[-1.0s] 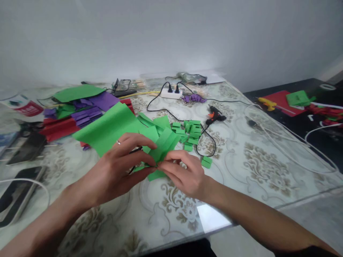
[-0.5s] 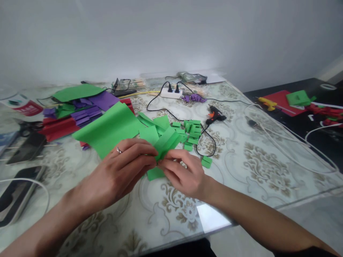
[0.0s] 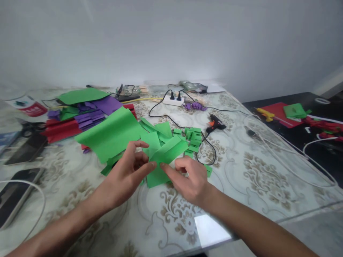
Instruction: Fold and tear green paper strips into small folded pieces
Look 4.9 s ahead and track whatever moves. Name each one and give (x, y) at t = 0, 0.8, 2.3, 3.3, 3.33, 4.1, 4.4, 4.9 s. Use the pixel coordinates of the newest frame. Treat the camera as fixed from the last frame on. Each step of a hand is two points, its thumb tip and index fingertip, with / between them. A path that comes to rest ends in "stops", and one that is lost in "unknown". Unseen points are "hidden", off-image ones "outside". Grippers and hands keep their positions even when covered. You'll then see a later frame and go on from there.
creased green paper strip: (167, 151) (162, 152) (155, 151) (153, 154) (153, 154) (154, 158) (155, 158) (158, 158)
left hand: (155, 161)/(150, 150) (155, 162)/(147, 150) (160, 165)/(151, 154) (158, 161)/(151, 152) (158, 161)/(151, 152) (159, 164)/(148, 154) (164, 170)/(147, 154) (163, 168)/(149, 154)
right hand: (169, 166)/(163, 165) (160, 165)/(165, 152) (164, 167)/(163, 157) (165, 161)/(166, 158) (164, 162)/(166, 159) (161, 163)/(162, 161) (161, 162)/(162, 162) (165, 157)/(162, 163)

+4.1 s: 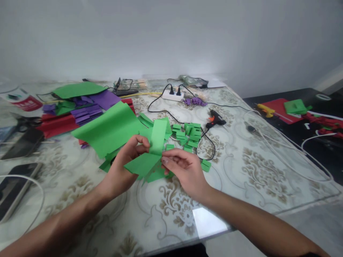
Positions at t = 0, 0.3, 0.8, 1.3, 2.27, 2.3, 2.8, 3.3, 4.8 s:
creased green paper strip: (153, 153) (154, 153) (157, 153) (168, 154) (157, 158) (155, 160) (154, 161) (151, 164) (150, 152)
left hand: (158, 159)/(147, 149) (163, 164)/(146, 149) (162, 163)/(148, 149) (163, 160)/(156, 155) (144, 157)/(158, 147) (144, 157)/(158, 147) (141, 162)/(158, 153) (138, 163)/(147, 165) (138, 153)/(144, 155)
right hand: (160, 158)/(161, 157) (160, 157)/(161, 157) (164, 152)/(162, 158) (161, 157)/(162, 157) (160, 169)/(166, 174) (160, 170)/(167, 174) (161, 169)/(168, 174) (160, 168)/(159, 170) (160, 167)/(158, 160)

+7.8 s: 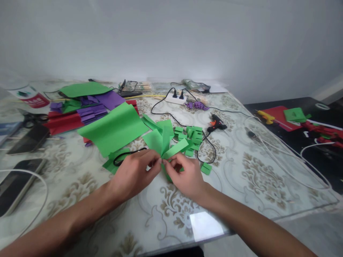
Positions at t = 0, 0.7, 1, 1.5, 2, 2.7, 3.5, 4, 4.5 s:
creased green paper strip: (166, 146) (165, 144) (165, 144) (165, 144) (166, 142) (167, 144) (167, 141) (170, 151) (174, 195)
left hand: (158, 160)/(158, 166) (159, 160)/(158, 167) (160, 160)/(158, 169) (160, 161)/(159, 169) (160, 155)/(156, 164) (160, 159)/(157, 168) (159, 153)/(154, 164) (154, 158)/(145, 170) (158, 173)/(149, 181)
right hand: (166, 160)/(169, 167) (167, 159)/(167, 161) (169, 159)/(170, 161) (168, 161)/(167, 161) (167, 164)/(162, 156) (168, 161)/(166, 162) (169, 164)/(166, 163) (176, 143)/(169, 146) (163, 176)/(163, 173)

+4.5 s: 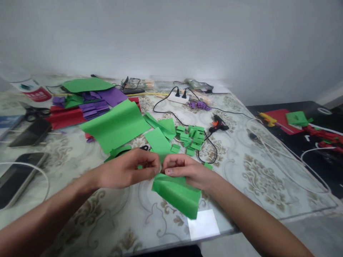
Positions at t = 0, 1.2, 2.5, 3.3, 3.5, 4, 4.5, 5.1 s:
creased green paper strip: (176, 193) (173, 186) (169, 184) (167, 183) (167, 183) (170, 185) (169, 186) (162, 187)
left hand: (160, 171)/(150, 178) (157, 164)/(160, 163) (159, 164)/(159, 168) (155, 161)/(160, 164) (156, 161)/(159, 166) (158, 162)/(161, 166) (157, 165)/(158, 170) (156, 161)/(157, 162)
right hand: (165, 174)/(164, 171) (163, 159)/(157, 158) (163, 160)/(162, 161) (164, 161)/(162, 161) (165, 160)/(167, 163) stops

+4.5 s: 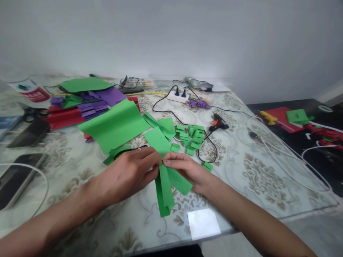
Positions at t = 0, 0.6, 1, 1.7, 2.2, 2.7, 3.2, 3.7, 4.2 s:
creased green paper strip: (169, 186) (161, 187) (159, 189) (159, 191) (159, 190) (159, 190) (163, 195) stops
left hand: (156, 165)/(157, 170) (155, 161)/(157, 162) (155, 164)/(158, 166) (153, 170)/(155, 172) (150, 176)/(154, 175) (151, 174)/(155, 173) (153, 173)/(157, 171) (149, 175)/(156, 173) (151, 176)/(156, 180)
right hand: (163, 162)/(163, 163) (163, 162)/(165, 163) (165, 166)/(164, 164) (161, 180)/(158, 180) (161, 182)/(159, 179) (160, 182)/(159, 177) (163, 179)/(159, 179) (159, 184)/(160, 180) (159, 185)/(161, 182)

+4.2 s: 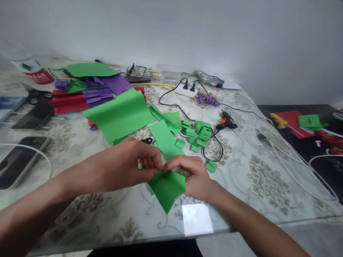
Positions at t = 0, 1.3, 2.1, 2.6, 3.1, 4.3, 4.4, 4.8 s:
creased green paper strip: (167, 190) (166, 196) (160, 205) (161, 200) (160, 190) (162, 185) (163, 181) (154, 185)
left hand: (156, 170)/(161, 174) (157, 174)/(150, 179) (154, 177)/(153, 180) (153, 175)/(154, 181) (153, 173)/(145, 181) (141, 178)/(153, 177) (147, 177)/(152, 177) (150, 179)/(149, 181)
right hand: (163, 180)/(166, 176) (163, 179)/(164, 169) (161, 184)/(160, 179) (161, 183)/(165, 180) (161, 182)/(163, 178) (163, 182)/(164, 181) (162, 182)/(164, 181) (160, 180)/(161, 180)

